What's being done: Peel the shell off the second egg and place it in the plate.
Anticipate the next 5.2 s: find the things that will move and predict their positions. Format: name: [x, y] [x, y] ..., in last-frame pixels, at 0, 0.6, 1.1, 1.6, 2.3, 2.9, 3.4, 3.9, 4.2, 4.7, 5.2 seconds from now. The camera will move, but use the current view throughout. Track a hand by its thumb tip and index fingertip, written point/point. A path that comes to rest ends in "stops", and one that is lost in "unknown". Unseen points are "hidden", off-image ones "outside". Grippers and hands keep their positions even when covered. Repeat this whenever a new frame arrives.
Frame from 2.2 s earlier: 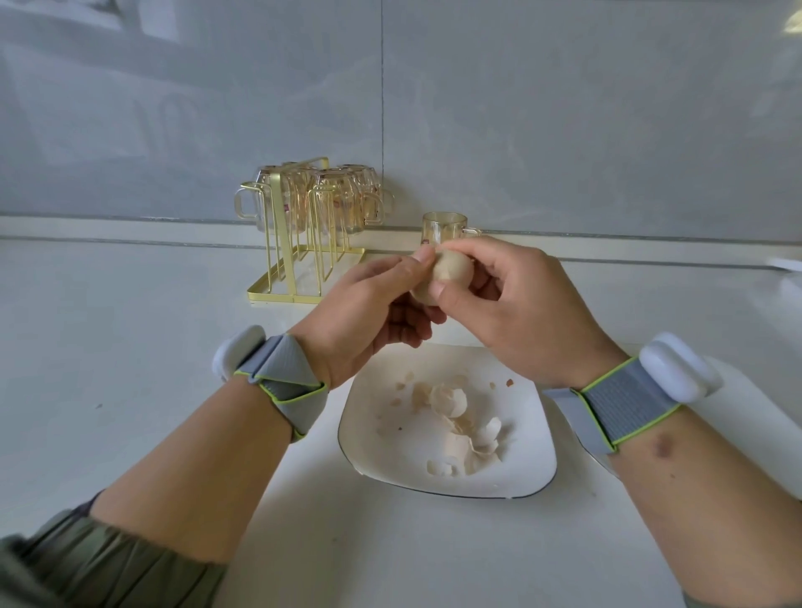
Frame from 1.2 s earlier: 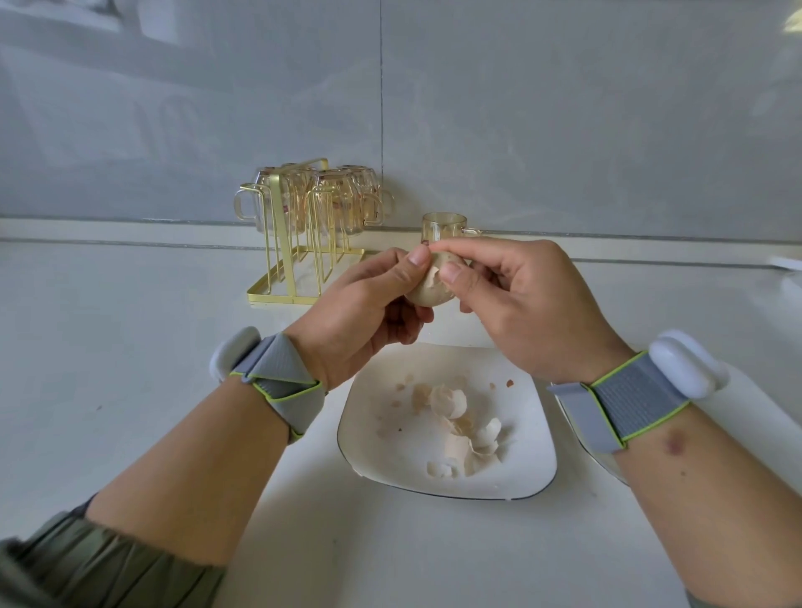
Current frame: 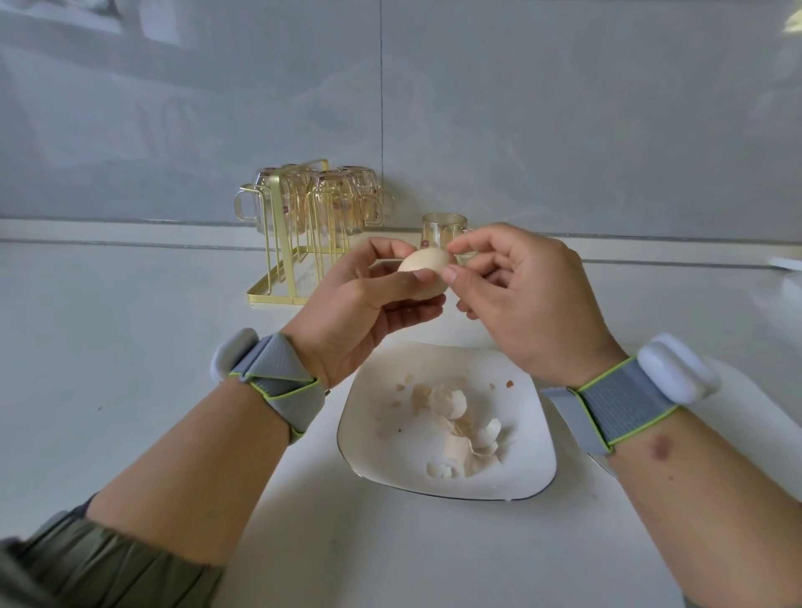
left hand: [431, 278]/[420, 254] [437, 292]/[438, 264] [422, 272]/[440, 265] [422, 257]/[429, 275] [420, 248]/[450, 277] [427, 261]/[453, 286] [426, 251]/[449, 301] [421, 251]/[439, 303] [422, 251]/[439, 301] [423, 251]/[441, 288] [426, 258]/[446, 282]
right hand: [447, 267]/[449, 245] [445, 274]/[445, 262] [451, 266]/[439, 246] [473, 243]/[449, 232] [441, 273]/[435, 253] [449, 272]/[446, 283] [432, 281]/[427, 265] [441, 291]/[428, 273] [438, 289]/[421, 265] [448, 267]/[428, 249] [461, 258]/[433, 250]

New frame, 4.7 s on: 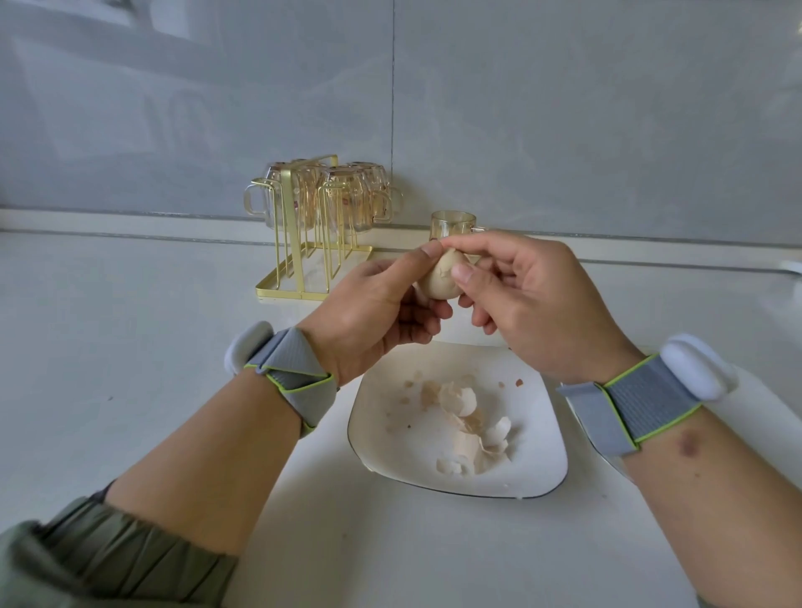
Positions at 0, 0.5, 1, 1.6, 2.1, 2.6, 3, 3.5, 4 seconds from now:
left hand: [436, 247]/[453, 285] [439, 254]/[458, 279] [439, 250]/[454, 282] [442, 256]/[455, 285] [449, 298]/[446, 252] [434, 267]/[442, 257] [434, 265]/[444, 261] [437, 268]/[439, 260] [454, 293]/[452, 263]
right hand: [461, 264]/[441, 245] [474, 256]/[446, 247] [451, 269]/[438, 240] [436, 291]/[438, 245] [462, 259]/[459, 237] [461, 255]/[452, 250] [453, 259]/[450, 249] [458, 258]/[457, 252] [456, 258]/[459, 277]

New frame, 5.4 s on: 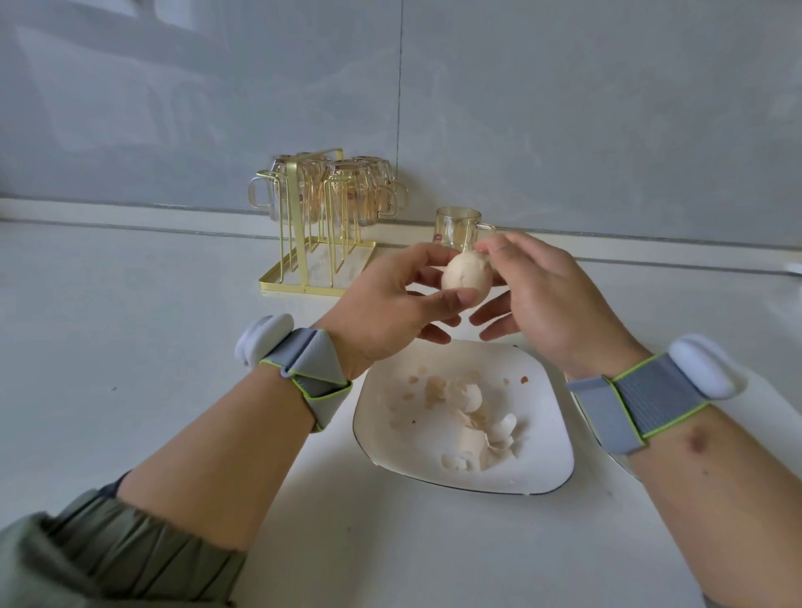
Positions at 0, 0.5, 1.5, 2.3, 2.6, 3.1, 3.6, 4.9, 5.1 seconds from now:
boiled egg: [467, 277] [459, 284] [453, 297] [449, 279] [458, 274] [455, 279] [446, 275] [450, 284] [450, 284]
left hand: [467, 295]/[465, 270] [474, 297]/[459, 280] [459, 297]/[457, 296] [431, 272]/[452, 269] [458, 266]/[456, 261] [477, 284]/[453, 266] [452, 270]/[447, 264] [457, 276]/[457, 273] [457, 276]/[457, 278]
right hand: [492, 235]/[469, 257] [467, 254]/[469, 264] [493, 246]/[480, 289] [475, 244]/[453, 258] [479, 239]/[454, 260] [486, 248]/[464, 276] [510, 246]/[494, 240] [482, 254]/[455, 246] [485, 258]/[453, 253]

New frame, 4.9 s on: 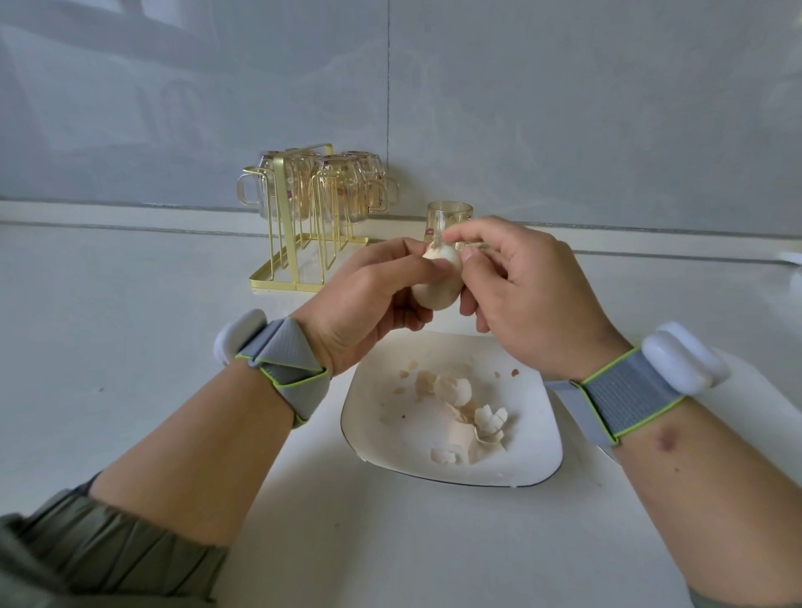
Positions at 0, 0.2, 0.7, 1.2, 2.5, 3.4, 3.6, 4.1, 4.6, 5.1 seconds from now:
boiled egg: [437, 277] [438, 278] [430, 273] [407, 267] [403, 259] [426, 273] [426, 274] [425, 275] [419, 266] [427, 271]
left hand: [444, 269]/[445, 267] [444, 269]/[445, 272] [426, 254]/[444, 269] [400, 243]/[427, 264] [395, 236]/[422, 255] [423, 237]/[453, 272] [425, 239]/[455, 273] [423, 237]/[448, 272] [416, 232]/[440, 267] [429, 227]/[444, 265]
right hand: [469, 247]/[442, 239] [472, 250]/[440, 246] [481, 252]/[442, 240] [492, 241]/[457, 214] [469, 242]/[487, 285] [456, 258]/[469, 298] [439, 252]/[467, 301] [456, 275]/[467, 307] [443, 283]/[473, 318] [453, 280]/[467, 318]

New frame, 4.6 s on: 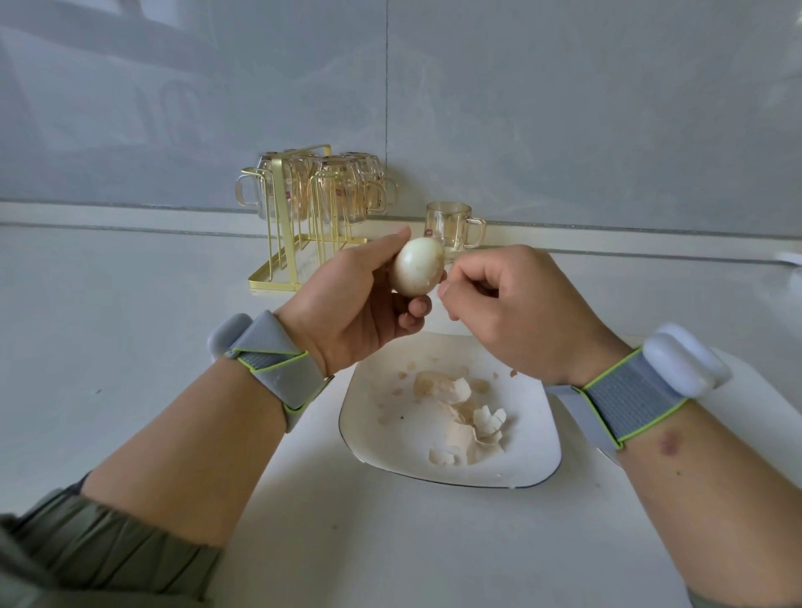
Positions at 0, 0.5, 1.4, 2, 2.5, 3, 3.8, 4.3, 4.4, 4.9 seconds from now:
boiled egg: [417, 267] [425, 272] [426, 269] [426, 273] [415, 275] [424, 280] [413, 273] [431, 265] stops
left hand: [414, 233]/[438, 268] [427, 228]/[442, 265] [431, 225]/[452, 262] [437, 235]/[450, 264] [425, 240]/[437, 264] [435, 250]/[438, 275] [417, 248]/[426, 263] [427, 226]/[445, 255] [430, 227]/[436, 255] [425, 242]/[442, 261]
right hand: [441, 283]/[471, 318] [451, 281]/[465, 319] [445, 250]/[465, 304] [454, 256]/[470, 298] [474, 258]/[499, 294] [429, 258]/[473, 305] [446, 256]/[511, 300] [450, 240]/[474, 286] [456, 236]/[477, 279] [473, 249]/[487, 286]

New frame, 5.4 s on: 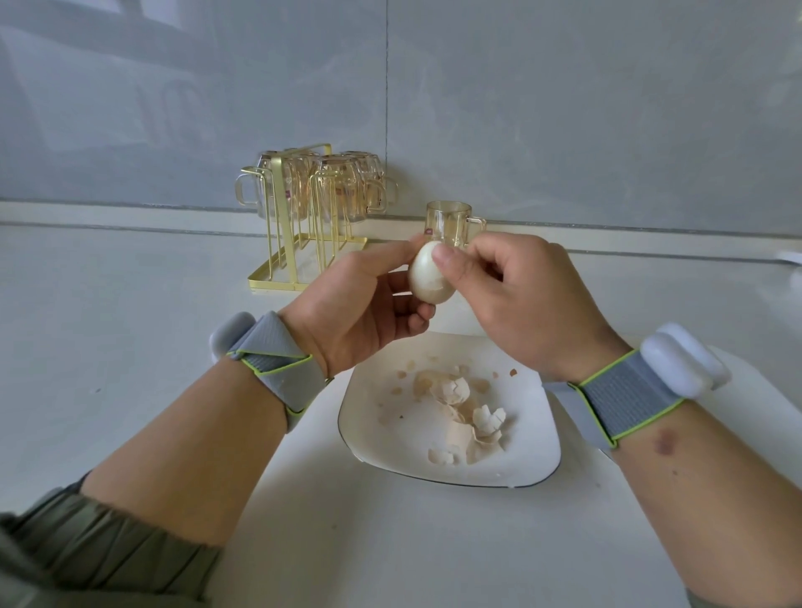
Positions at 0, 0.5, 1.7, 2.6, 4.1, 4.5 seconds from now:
left hand: [428, 243]/[443, 263] [441, 241]/[452, 264] [425, 252]/[438, 270] [458, 284]/[455, 283] [458, 280]/[470, 267] [453, 275]/[451, 260]
right hand: [439, 244]/[484, 295] [454, 243]/[475, 283] [466, 264]/[486, 294] [457, 238]/[452, 295] [462, 230]/[478, 292] [472, 238]/[500, 289]

